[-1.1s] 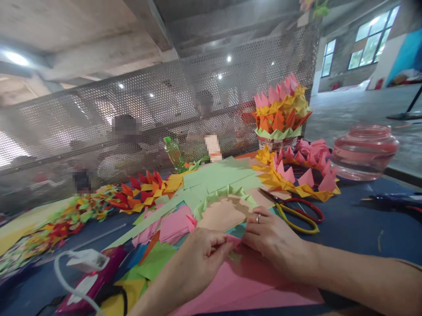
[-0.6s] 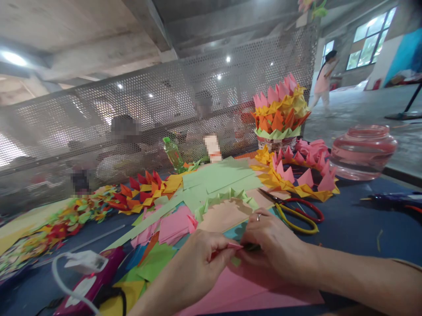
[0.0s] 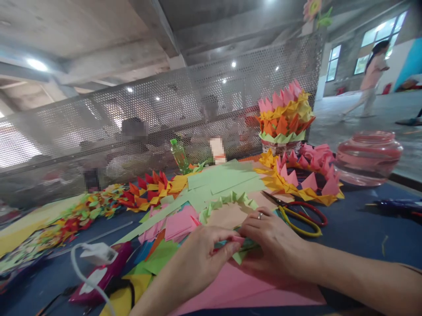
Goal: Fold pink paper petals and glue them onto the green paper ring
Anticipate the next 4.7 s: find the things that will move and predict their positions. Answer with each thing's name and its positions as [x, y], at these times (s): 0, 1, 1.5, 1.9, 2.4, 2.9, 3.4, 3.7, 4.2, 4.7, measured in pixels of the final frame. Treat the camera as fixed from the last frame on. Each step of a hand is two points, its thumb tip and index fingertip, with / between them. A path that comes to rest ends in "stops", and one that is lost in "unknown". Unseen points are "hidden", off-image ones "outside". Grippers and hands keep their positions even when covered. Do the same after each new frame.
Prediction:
green paper ring with pink petals: [229, 223] [220, 226] [222, 220] [223, 221] [221, 224] [221, 220] stops
left hand: [241, 242]/[249, 248] [191, 190]/[193, 188] [197, 197]/[198, 191] [198, 197]/[198, 192] [198, 197]/[199, 192] [199, 198]/[199, 190] [200, 198]/[199, 191] [201, 198]/[200, 193] [198, 197]/[198, 192] [199, 197]/[198, 189]
right hand: [241, 258]/[247, 247] [228, 241]/[231, 232] [234, 234]/[238, 226] [231, 228]/[231, 219] [229, 243]/[240, 231] [232, 233]/[237, 226] [232, 233]/[236, 225] [233, 237]/[239, 229] [235, 232]/[235, 221] [235, 232]/[236, 221]

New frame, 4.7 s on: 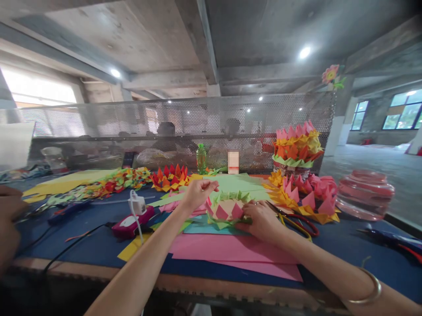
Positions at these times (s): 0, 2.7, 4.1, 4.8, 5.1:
green paper ring with pink petals: [229, 210] [235, 211] [238, 200] [237, 201] [234, 201]
right hand: [238, 222]/[240, 215] [251, 197]/[252, 194] unknown

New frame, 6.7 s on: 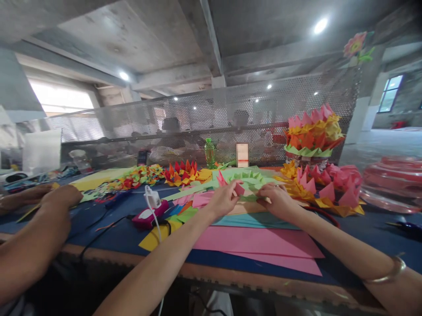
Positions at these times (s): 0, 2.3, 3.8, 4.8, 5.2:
small pink paper sheet: hidden [228, 185] [253, 222] stops
left hand: [245, 196]/[243, 189] [229, 183]/[230, 179] [252, 231]/[247, 230] [242, 220]/[239, 223] [240, 223]/[245, 209]
right hand: [255, 200]/[255, 193] [285, 212]/[272, 203] [265, 228]/[272, 235] [265, 221]/[277, 226] [266, 223]/[276, 228]

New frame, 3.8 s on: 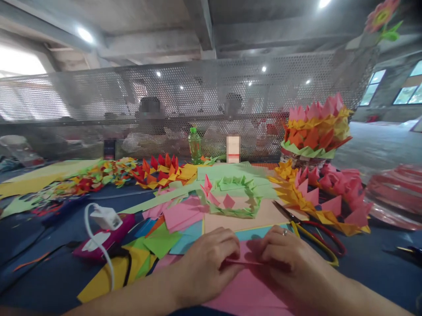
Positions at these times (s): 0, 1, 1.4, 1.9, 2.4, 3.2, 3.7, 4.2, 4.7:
small pink paper sheet: [245, 253] [243, 248] [242, 248] [241, 250] [245, 244] [244, 240] [244, 241] [246, 241] [243, 245]
left hand: [245, 269]/[238, 267] [231, 244]/[227, 253] [229, 249]/[235, 230] [236, 256]/[236, 242] [239, 241]/[234, 245] [245, 240]/[232, 241] [245, 238]/[232, 241] [243, 239]/[230, 242] [250, 258]/[240, 266]
right hand: [261, 261]/[270, 274] [259, 244]/[274, 254] [261, 246]/[273, 255] [257, 246]/[265, 253] [256, 237]/[253, 232] [253, 239]/[264, 248] [254, 234]/[266, 248] [256, 231]/[268, 248] [259, 237]/[264, 251]

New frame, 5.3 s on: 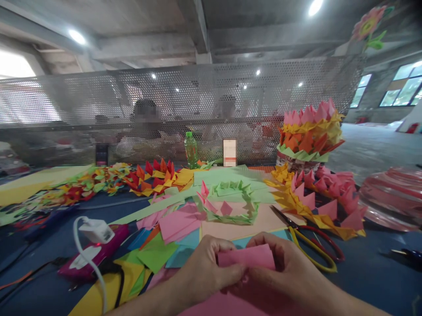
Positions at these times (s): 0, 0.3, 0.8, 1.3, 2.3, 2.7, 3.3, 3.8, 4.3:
small pink paper sheet: [247, 259] [247, 261] [238, 252] [241, 258] [242, 256] [245, 252] [244, 254] [247, 250] [244, 254]
left hand: [246, 271]/[246, 282] [246, 275]/[244, 285] [241, 261]/[231, 272] [246, 267]/[235, 281] [247, 273]/[228, 275] [241, 265]/[225, 270] [235, 267]/[222, 272] [231, 262]/[218, 270] [235, 269]/[219, 276]
right hand: [245, 270]/[247, 259] [246, 274]/[252, 280] [252, 260]/[263, 272] [248, 266]/[255, 282] [252, 262]/[267, 280] [252, 258]/[265, 278] [255, 254]/[273, 273] [259, 248]/[277, 265] [258, 250]/[257, 238]

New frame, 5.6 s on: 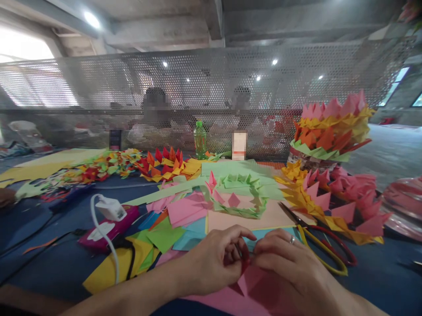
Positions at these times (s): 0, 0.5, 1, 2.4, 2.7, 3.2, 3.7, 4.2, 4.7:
small pink paper sheet: [248, 277] [249, 251] [250, 247] [243, 247] stops
left hand: [239, 271]/[257, 246] [232, 253]/[249, 230] [230, 261]/[247, 274] [226, 282]/[236, 288] [228, 280]/[246, 282] [231, 279]/[240, 284] [231, 283]/[239, 289] [232, 284]/[242, 291] [232, 284]/[240, 294]
right hand: [268, 260]/[256, 271] [259, 277]/[255, 271] [264, 269]/[261, 279] [252, 259]/[261, 267] [253, 259]/[260, 265] [255, 259]/[259, 263] [263, 256]/[261, 259] [259, 264]/[257, 259] [258, 271]/[257, 259]

